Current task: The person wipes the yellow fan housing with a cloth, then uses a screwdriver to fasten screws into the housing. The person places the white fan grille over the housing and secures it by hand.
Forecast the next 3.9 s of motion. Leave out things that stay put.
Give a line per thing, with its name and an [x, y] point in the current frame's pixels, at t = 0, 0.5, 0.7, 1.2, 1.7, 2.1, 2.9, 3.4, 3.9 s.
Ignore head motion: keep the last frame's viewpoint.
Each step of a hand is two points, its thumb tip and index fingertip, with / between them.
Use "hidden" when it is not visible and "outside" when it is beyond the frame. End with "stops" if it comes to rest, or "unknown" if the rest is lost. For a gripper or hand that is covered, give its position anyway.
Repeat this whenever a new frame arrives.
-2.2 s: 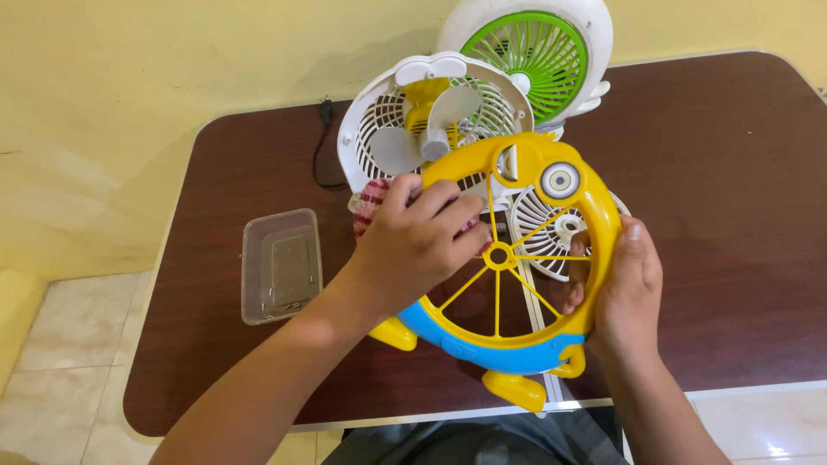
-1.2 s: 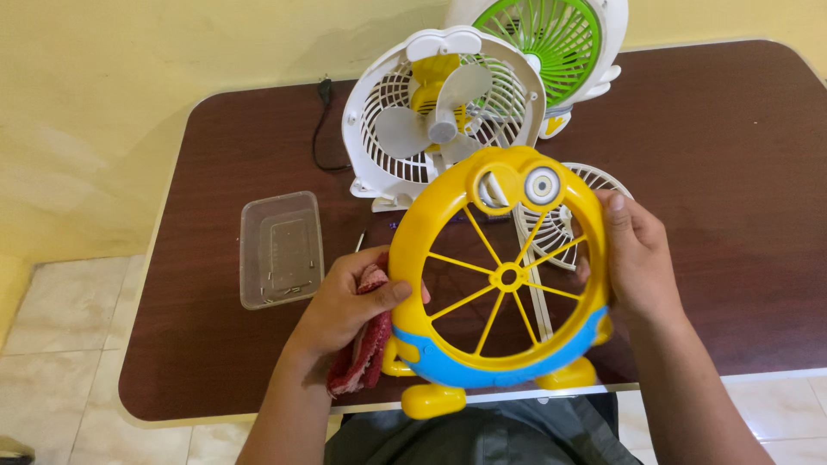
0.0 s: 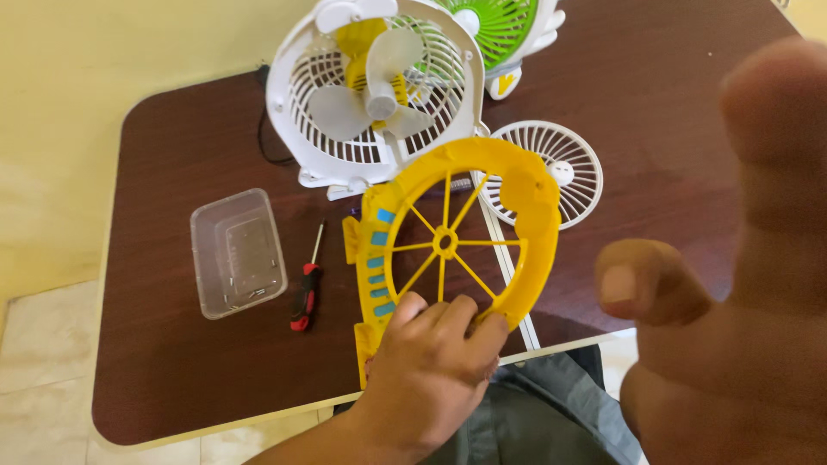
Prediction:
yellow and blue fan housing: [446, 243] [436, 232] [430, 226] [447, 239] [449, 245] [451, 246] [429, 239] [437, 235] [440, 238]
red and pink cloth: [351, 349] [378, 344] [376, 336] [391, 357] hidden hidden [398, 351] [497, 318] [486, 314]
left hand: [492, 358]/[496, 335] [483, 327]/[481, 316] [480, 324]/[478, 308] [504, 343]/[496, 317] [501, 337]/[488, 328] [506, 341]/[492, 327] [495, 311]/[489, 304] [501, 317]/[491, 306] [514, 315]/[487, 297]
right hand: [715, 230]/[760, 152] [635, 210]/[677, 135] [622, 202]/[667, 130] [606, 165]/[655, 80] [609, 139]/[664, 54] [603, 139]/[664, 51] [570, 231]/[617, 159] [569, 235]/[578, 192] [542, 253]/[531, 217]

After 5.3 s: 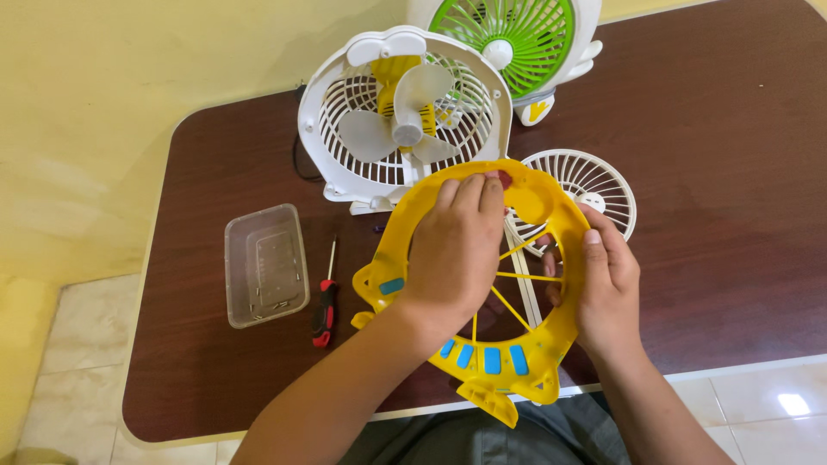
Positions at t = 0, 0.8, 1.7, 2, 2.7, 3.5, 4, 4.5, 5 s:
red and pink cloth: [501, 181] [522, 199] [542, 221] [570, 234] [465, 180] [494, 205] [462, 196] [530, 209] [470, 184]
left hand: [491, 216]/[495, 181] [510, 231]/[522, 200] [532, 240]/[550, 195] [558, 240]/[584, 207] [576, 225]/[569, 217] [580, 251]/[579, 247] [581, 232]/[575, 217] [508, 203]/[539, 193] [452, 176]/[477, 155]
right hand: [590, 232]/[568, 208] [588, 231]/[565, 206] [602, 210]/[561, 200] [607, 209]/[564, 203] [619, 206]/[558, 199] [627, 206]/[557, 204] [621, 206]/[562, 198] [612, 196]/[552, 200] [646, 234]/[585, 241]

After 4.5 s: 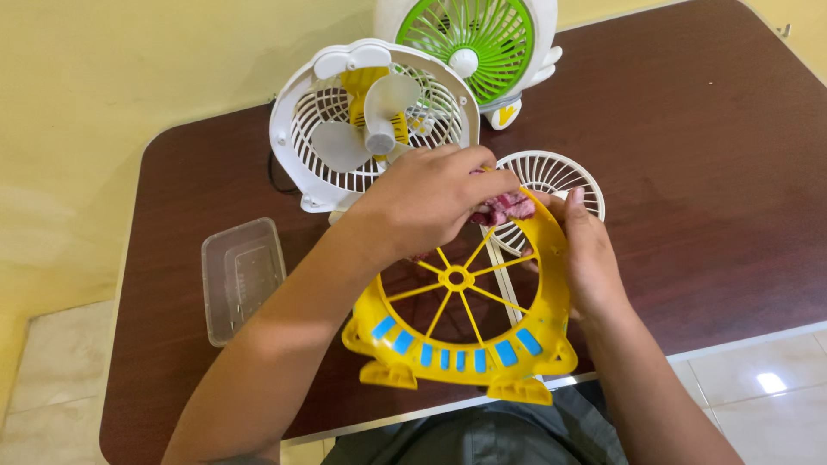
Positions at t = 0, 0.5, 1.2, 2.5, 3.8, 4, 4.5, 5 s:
yellow and blue fan housing: [456, 278] [457, 267] [464, 296] [460, 300] [454, 295] [451, 294] [453, 294] [449, 288]
red and pink cloth: [501, 207] [441, 185] [391, 257] [466, 231] [504, 240] [515, 230] [528, 242] [541, 255]
left hand: [480, 202]/[509, 191] [423, 178]/[446, 157] [375, 260]/[377, 236] [458, 236]/[464, 212] [473, 255]/[496, 227] [507, 239]/[509, 224] [500, 248]/[509, 225] [531, 269]/[539, 237]
right hand: [581, 191]/[525, 198] [617, 226]/[560, 236] [610, 280]/[573, 262] [583, 279]/[563, 261] [575, 257]/[542, 243] [574, 259]/[540, 241] [570, 255]/[533, 238] [578, 254]/[550, 227]

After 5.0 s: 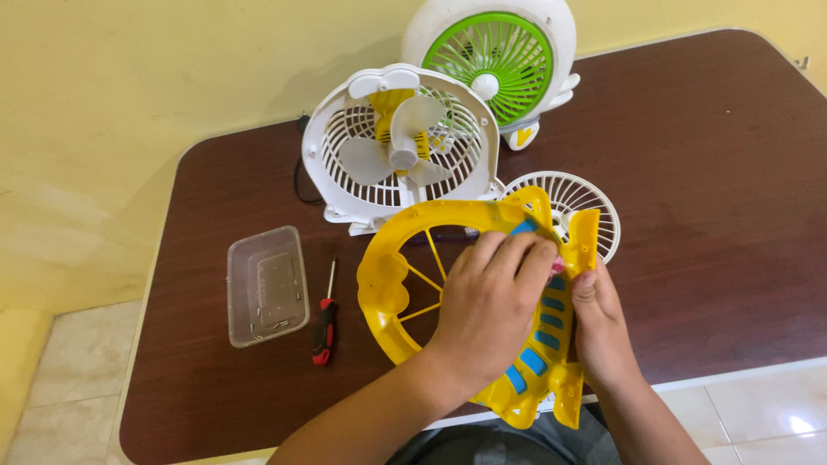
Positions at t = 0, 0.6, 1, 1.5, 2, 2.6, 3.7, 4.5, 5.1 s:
yellow and blue fan housing: [463, 297] [459, 279] [485, 256] [497, 243] [524, 235] [511, 244] [508, 245] [507, 250] [497, 258]
red and pink cloth: [556, 266] [560, 276] [580, 318] [557, 333] [486, 319] [509, 334] [403, 260] [417, 257] [466, 280]
left hand: [545, 279]/[553, 249] [549, 298]/[558, 265] [572, 347]/[584, 315] [553, 358]/[557, 330] [474, 331]/[488, 311] [502, 358]/[511, 341] [391, 270]/[390, 239] [413, 263]/[412, 248] [455, 291]/[462, 256]
right hand: [590, 269]/[563, 242] [596, 267]/[573, 242] [643, 257]/[589, 229] [667, 261]/[605, 227] [698, 263]/[643, 221] [680, 272]/[625, 246] [676, 277]/[610, 256] [672, 270]/[613, 251] [656, 276]/[597, 253]

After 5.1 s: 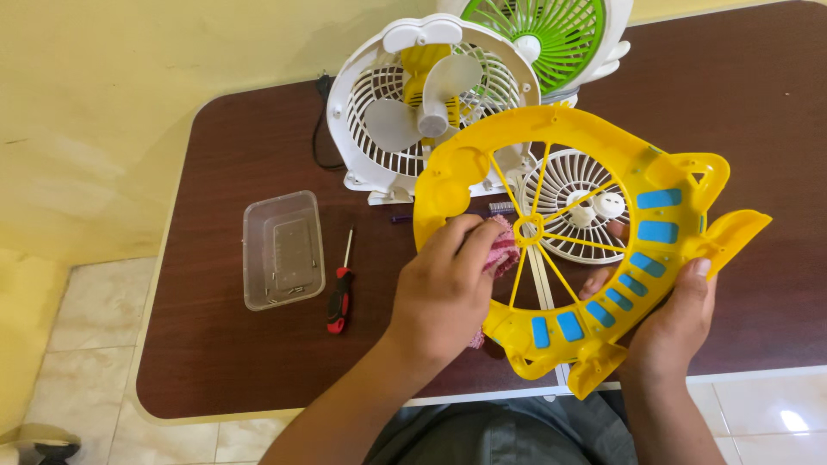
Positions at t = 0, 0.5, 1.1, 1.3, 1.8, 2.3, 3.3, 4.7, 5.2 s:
yellow and blue fan housing: [531, 231] [540, 228] [545, 227] [542, 224] [553, 216] [565, 215] [563, 224] [543, 238] [548, 238]
red and pink cloth: [500, 252] [490, 252] [493, 255] [509, 259] [528, 266] [541, 268] [487, 229] [625, 253] [569, 209]
left hand: [487, 263]/[499, 226] [488, 273]/[484, 244] [501, 264]/[491, 236] [527, 269]/[506, 245] [541, 283]/[518, 272] [556, 285]/[540, 258] [588, 270]/[597, 257] [605, 269]/[625, 237] [570, 228]/[561, 196]
right hand: [712, 257]/[641, 231] [721, 258]/[671, 232] [724, 260]/[669, 231] [716, 261]/[668, 231] [735, 269]/[686, 229] [750, 263]/[693, 224] [745, 254]/[686, 217] [704, 257]/[674, 232] [713, 260]/[672, 229]

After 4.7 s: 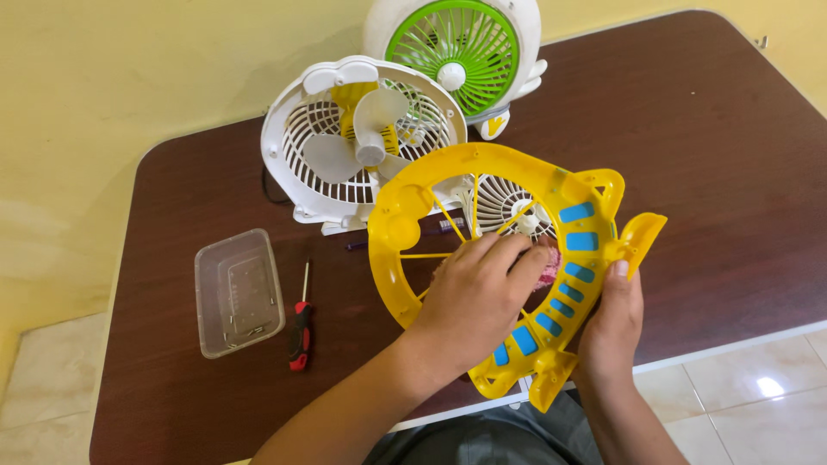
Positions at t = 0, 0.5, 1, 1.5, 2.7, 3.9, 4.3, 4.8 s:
yellow and blue fan housing: [483, 256] [485, 256] [483, 260] [472, 258] [468, 268] [466, 275] [472, 268] [473, 268]
red and pink cloth: [547, 266] [494, 229] [508, 230] [466, 252] [444, 230] [336, 230] [432, 261] [441, 274]
left hand: [531, 282]/[544, 251] [498, 247]/[485, 218] [508, 249]/[501, 218] [482, 252]/[460, 224] [459, 210]/[435, 184] [443, 269]/[436, 251] [426, 280]/[425, 254] [421, 286]/[433, 265]
right hand: [624, 260]/[598, 239] [626, 264]/[594, 236] [629, 268]/[597, 236] [621, 283]/[588, 242] [616, 288]/[580, 254] [614, 262]/[572, 244] stops

